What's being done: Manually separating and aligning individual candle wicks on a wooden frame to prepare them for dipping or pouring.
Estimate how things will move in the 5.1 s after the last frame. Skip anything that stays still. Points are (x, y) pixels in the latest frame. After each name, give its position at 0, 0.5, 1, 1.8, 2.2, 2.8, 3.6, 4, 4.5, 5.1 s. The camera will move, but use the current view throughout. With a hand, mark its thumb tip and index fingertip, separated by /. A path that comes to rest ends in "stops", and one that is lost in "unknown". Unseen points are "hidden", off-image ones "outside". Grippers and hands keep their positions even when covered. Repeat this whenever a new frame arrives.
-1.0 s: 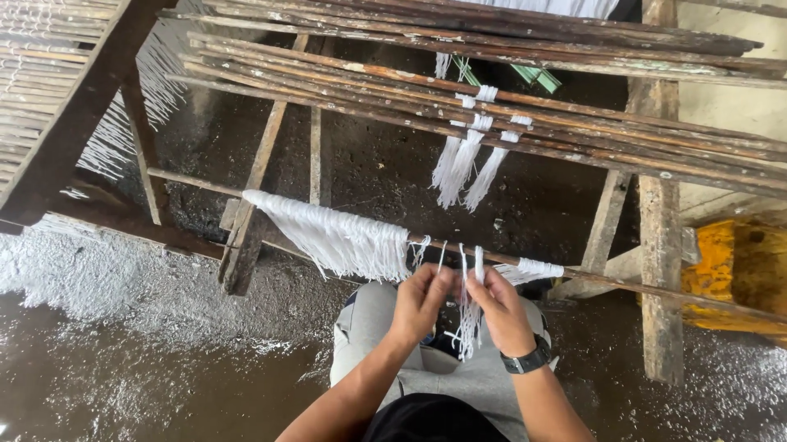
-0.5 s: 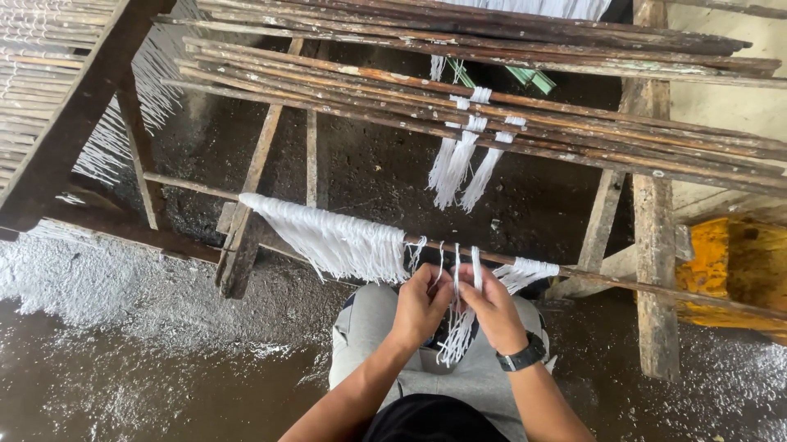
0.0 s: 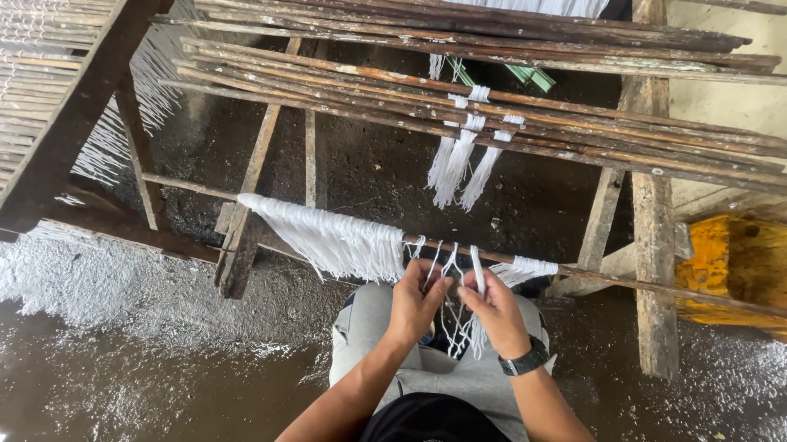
small bundle of white wicks: (478, 280) (477, 279) (475, 270) (484, 279) (481, 278) (483, 275) (490, 273) (494, 276) (491, 278) (497, 275)
single white wick: (453, 262) (452, 261) (456, 259) (464, 266) (463, 265) (460, 261) (455, 255) (451, 255) (472, 261) (461, 262)
left hand: (447, 282)/(443, 275) (453, 278)/(456, 280) (433, 266)/(446, 283) (456, 296)/(455, 293) (454, 294)/(451, 292) (448, 283)/(445, 289) (445, 265)/(447, 266) (424, 257)/(436, 263) (439, 260)/(451, 264) (452, 289)/(453, 297)
right hand: (459, 292)/(462, 283) (460, 287)/(458, 282) (446, 272)/(438, 264) (462, 283)/(460, 270) (461, 283)/(456, 276) (463, 283)/(456, 281) (480, 273)/(482, 270) (489, 269)/(483, 267) (479, 277)/(475, 274) (491, 281)/(484, 275)

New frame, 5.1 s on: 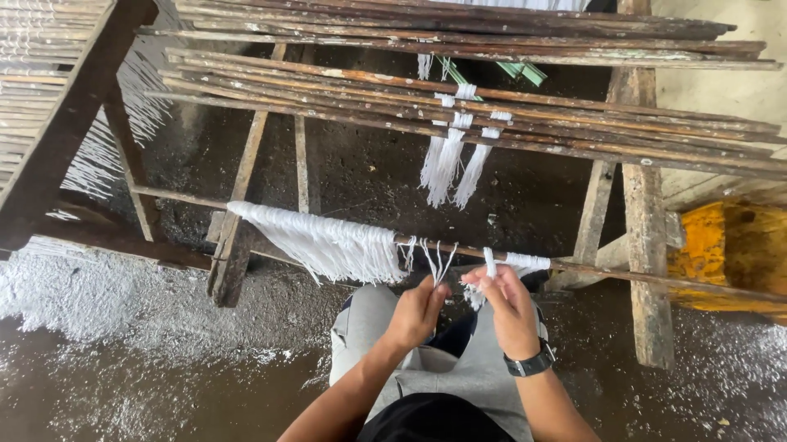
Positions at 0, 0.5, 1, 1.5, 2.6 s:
left hand: (445, 288)/(446, 296) (436, 276)/(440, 276) (443, 295)/(439, 288) (475, 290)/(470, 293) (461, 289)/(457, 283)
right hand: (483, 278)/(475, 272) (481, 281)/(473, 269) (476, 289)/(478, 284) (497, 295)/(490, 297) (488, 297)/(489, 296)

